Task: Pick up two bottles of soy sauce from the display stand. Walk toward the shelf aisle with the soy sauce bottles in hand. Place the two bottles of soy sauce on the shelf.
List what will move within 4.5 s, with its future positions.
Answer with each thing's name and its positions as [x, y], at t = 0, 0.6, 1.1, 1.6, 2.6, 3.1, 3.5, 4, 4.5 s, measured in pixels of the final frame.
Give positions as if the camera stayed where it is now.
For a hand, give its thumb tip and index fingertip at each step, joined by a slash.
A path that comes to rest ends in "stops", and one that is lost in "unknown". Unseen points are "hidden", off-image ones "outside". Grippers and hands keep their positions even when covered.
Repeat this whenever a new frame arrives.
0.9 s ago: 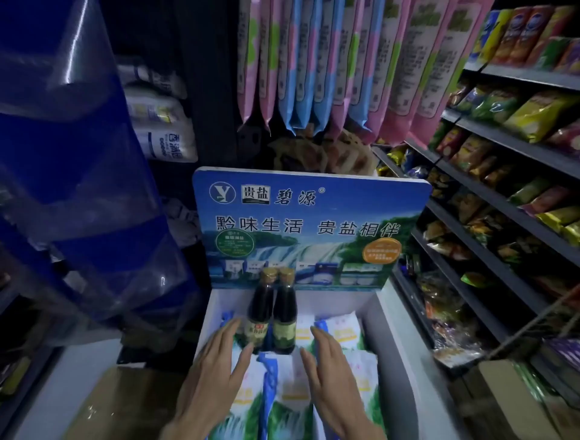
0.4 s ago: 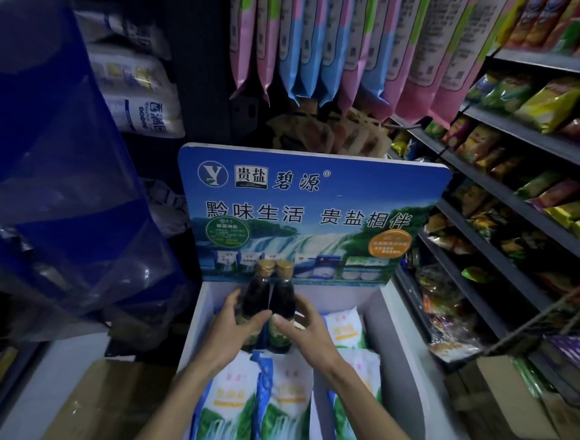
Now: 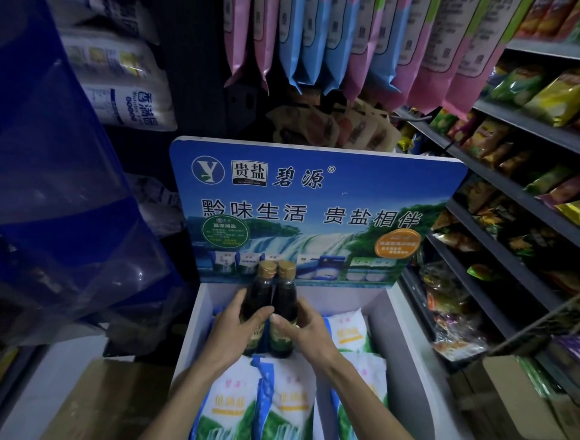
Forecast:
dark soy sauce bottle with gold cap: [258, 307] [216, 323] hidden hidden outside outside outside outside outside
dark soy sauce bottle with gold cap: [284, 308] [289, 309] outside hidden outside outside outside outside outside
left hand: [269, 308]/[264, 295] [232, 309]/[225, 296] unknown
right hand: [272, 316]/[281, 299] [274, 321]/[276, 290] outside unknown

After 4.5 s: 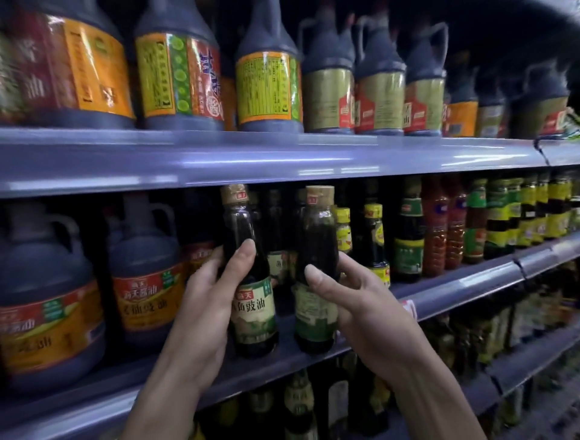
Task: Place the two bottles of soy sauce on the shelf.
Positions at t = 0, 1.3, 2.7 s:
dark soy sauce bottle with gold cap: [246, 272] [234, 265] [235, 267]
dark soy sauce bottle with gold cap: [317, 270] [274, 258] [275, 258]
left hand: [252, 245]/[255, 236] [238, 235]/[203, 231] [243, 255]/[213, 241]
right hand: [309, 277]/[295, 257] [257, 268]/[270, 248] [261, 291]/[283, 249]

